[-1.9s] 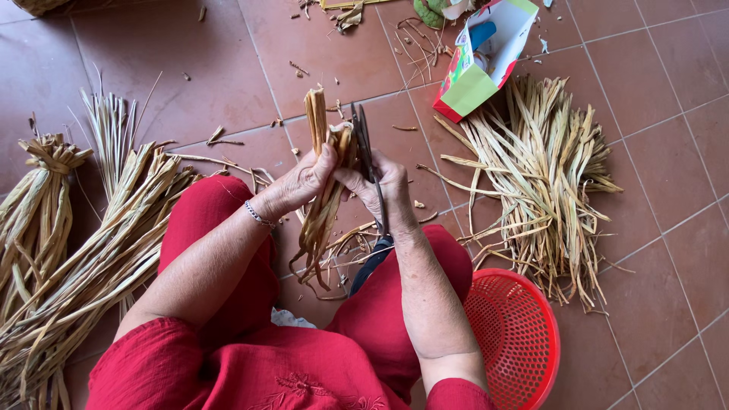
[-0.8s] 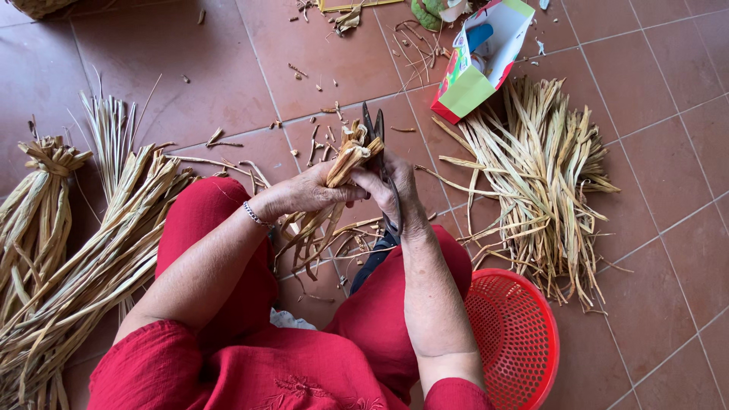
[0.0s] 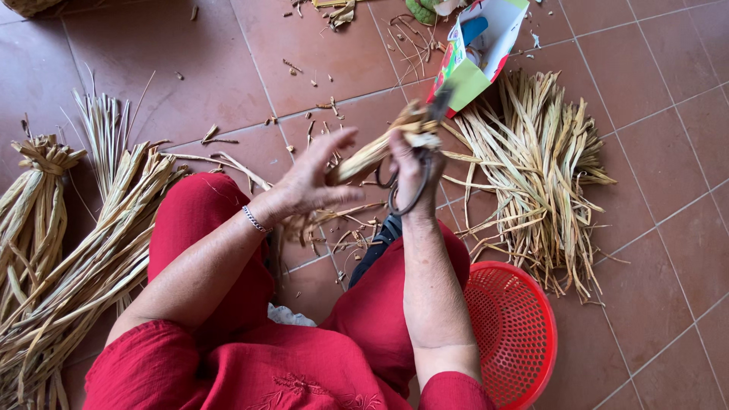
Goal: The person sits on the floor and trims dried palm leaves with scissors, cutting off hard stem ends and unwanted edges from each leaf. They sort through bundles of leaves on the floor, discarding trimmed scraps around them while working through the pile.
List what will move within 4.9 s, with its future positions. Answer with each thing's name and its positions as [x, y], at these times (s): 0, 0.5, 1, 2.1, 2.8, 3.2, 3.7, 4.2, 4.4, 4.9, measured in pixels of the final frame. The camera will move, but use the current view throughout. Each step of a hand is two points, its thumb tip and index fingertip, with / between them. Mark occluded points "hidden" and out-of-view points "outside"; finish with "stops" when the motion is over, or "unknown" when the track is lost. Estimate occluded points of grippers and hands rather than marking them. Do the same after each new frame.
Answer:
large metal scissors: [423, 137] [427, 128] [420, 177] [405, 125] [489, 58] [487, 62] [484, 59] [531, 56] [552, 57] [560, 51]
bunch of dried palm leaves: [359, 163] [365, 102] [367, 53] outside [441, 51] [442, 49] [436, 55] [438, 43] [450, 48] [444, 44]
left hand: [353, 193]/[347, 140] [349, 65]/[372, 78] outside outside [464, 48]/[462, 33] [464, 48]/[464, 32] [457, 56]/[464, 37] [450, 45]/[454, 35] [456, 50]/[461, 40] [449, 49]/[455, 35]
right hand: [395, 137]/[396, 137] [416, 127]/[408, 120] [409, 186]/[403, 169] [400, 141]/[400, 123] [479, 57]/[487, 54] [482, 57]/[482, 60] [476, 58]/[483, 60] [531, 50]/[516, 55] [556, 52]/[538, 53] [563, 48]/[541, 56]

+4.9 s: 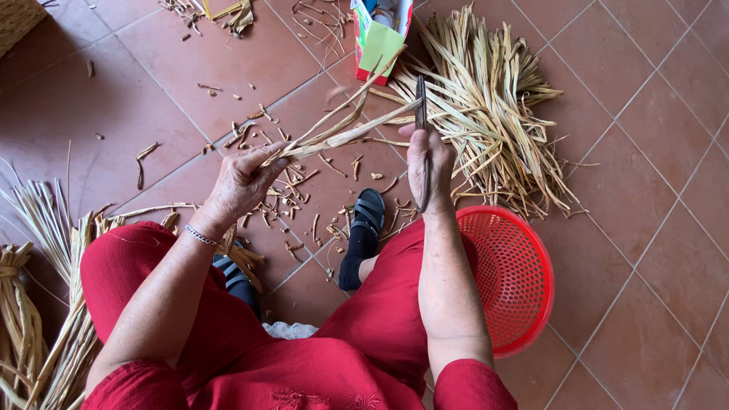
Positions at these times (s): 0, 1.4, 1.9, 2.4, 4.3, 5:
large metal scissors: [423, 128] [358, 146] [326, 149] [328, 148] [308, 115] [135, 151]
bunch of dried palm leaves: [273, 159] [192, 155] [185, 160] [179, 163] outside outside
left hand: [283, 163]/[285, 142] [205, 137]/[206, 146] [202, 141]/[197, 156] [183, 145]/[176, 162] outside outside
right hand: [421, 130]/[405, 132] [365, 146]/[338, 152] [313, 147]/[321, 150] [345, 133]/[305, 144] [320, 88]/[299, 115] [105, 127]/[147, 155]

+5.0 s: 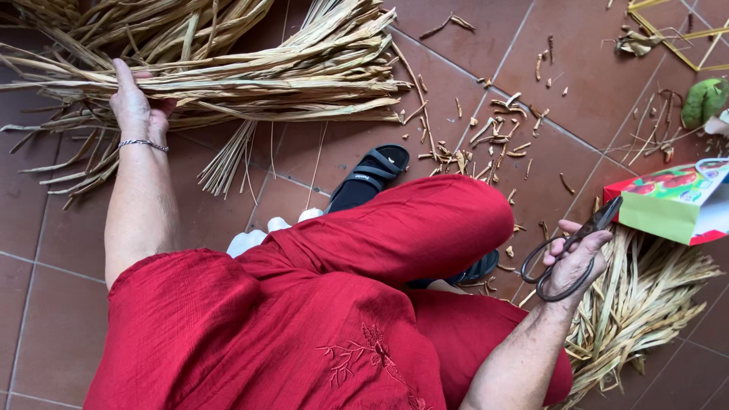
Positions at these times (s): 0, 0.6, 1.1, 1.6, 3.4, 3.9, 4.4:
large metal scissors: [579, 239] [589, 265] [690, 302] [631, 234] [641, 244] [600, 189] [590, 243]
bunch of dried palm leaves: [182, 82] [273, 98] hidden hidden hidden hidden hidden
loose bundle of dried palm leaves: hidden hidden hidden [652, 350] outside outside [538, 316]
left hand: [104, 42]/[145, 64] [249, 89]/[232, 114] [678, 293]/[673, 291] [643, 236]/[628, 235] [662, 246]/[645, 240] [633, 174]/[623, 179] [628, 230]/[625, 228]
right hand: [612, 237]/[565, 228] [562, 255]/[584, 247] [660, 304]/outside [607, 315]/[664, 323] outside outside [557, 288]/[560, 288]

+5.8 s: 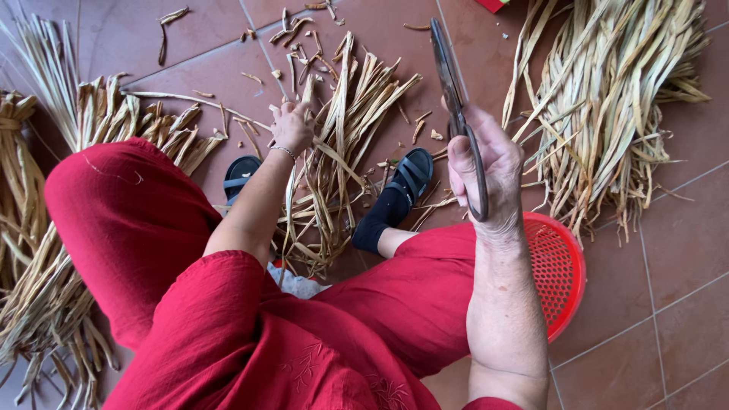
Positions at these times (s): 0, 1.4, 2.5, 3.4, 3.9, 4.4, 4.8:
large metal scissors: [459, 117] [359, 238] [353, 225] [480, 180] [420, 196] [450, 204] [502, 224]
small bunch of dried palm leaves: [298, 142] [327, 247] [317, 255] [289, 192] [317, 173] [308, 214] [314, 215]
left hand: [314, 118]/[310, 107] [325, 190]/[331, 182] [328, 194]/[329, 194] [284, 104]/[257, 118] [311, 101]/[315, 98] [333, 150]/[336, 150] [351, 183]/[312, 154]
right hand: [456, 148]/[454, 102] [336, 254]/[358, 206] [336, 232]/[353, 205] [514, 194]/[461, 161] [407, 190]/[405, 166] [444, 204]/[432, 174] [529, 233]/[486, 186]

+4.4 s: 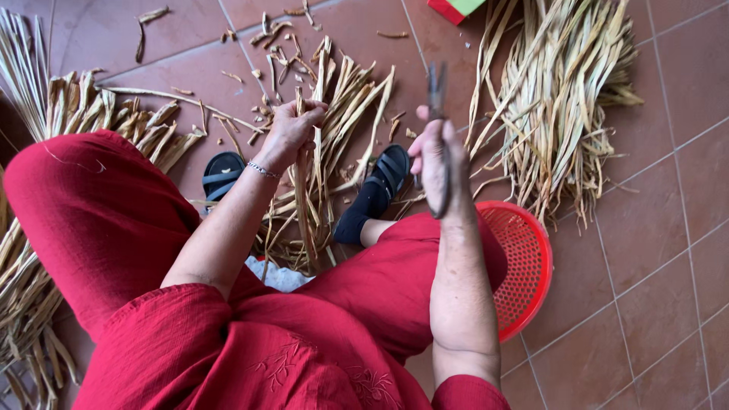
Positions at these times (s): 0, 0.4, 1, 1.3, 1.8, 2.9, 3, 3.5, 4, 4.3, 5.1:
large metal scissors: [439, 131] [486, 136] [492, 140] [482, 133] [432, 143] [392, 159] [390, 157] [402, 146] [528, 148] [524, 137] [380, 152]
small bunch of dried palm leaves: [302, 171] [304, 183] [284, 175] [298, 145] [342, 122] [347, 169] [344, 168] [340, 164] [278, 159] [294, 167] [327, 167]
left hand: [325, 107]/[327, 108] [338, 152]/[300, 124] [311, 129]/[296, 137] [327, 91]/[313, 88] [365, 82]/[364, 82] [369, 114]/[371, 119] [368, 114]/[369, 121] [353, 109]/[353, 117] [309, 96]/[301, 100] [324, 115]/[315, 116] [348, 115]/[352, 116]
right hand: [435, 123]/[421, 110] [510, 130]/[469, 112] [511, 145]/[474, 125] [480, 138]/[463, 122] [417, 138]/[426, 119] [376, 156]/[385, 138] [378, 163]/[387, 126] [394, 150]/[398, 121] [573, 138]/[514, 120] [556, 136]/[500, 126] [365, 157]/[384, 134]

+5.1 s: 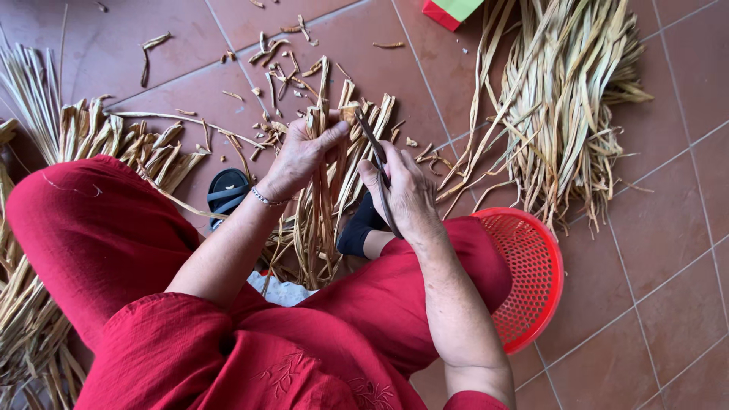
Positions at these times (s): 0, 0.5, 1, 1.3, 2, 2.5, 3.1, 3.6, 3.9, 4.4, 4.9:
large metal scissors: [377, 159] [372, 172] [419, 148] [505, 151] [437, 152] [417, 163] [399, 171] [421, 140] [385, 136] [481, 130] [638, 308]
small bunch of dried palm leaves: [325, 177] [324, 183] [313, 185] [273, 179] [297, 177] [320, 187] [335, 179] [336, 166] [353, 155] [423, 110] [497, 227]
left hand: [343, 124]/[348, 124] [345, 134]/[349, 132] [336, 128]/[338, 131] [297, 114]/[281, 111] [321, 121]/[319, 122] [359, 153]/[353, 144] [375, 132]/[377, 127] [354, 95]/[369, 98] [352, 73]/[383, 83] [364, 175]/[391, 208] [321, 152]/[334, 155]
right hand: [361, 164]/[381, 141] [357, 169]/[368, 157] [419, 136]/[398, 135] [555, 144]/[483, 124] [440, 139]/[413, 140] [398, 157]/[418, 137] [388, 166]/[397, 168] [385, 152]/[399, 128] [342, 159]/[359, 128] [467, 100]/[452, 84] [709, 302]/[673, 266]

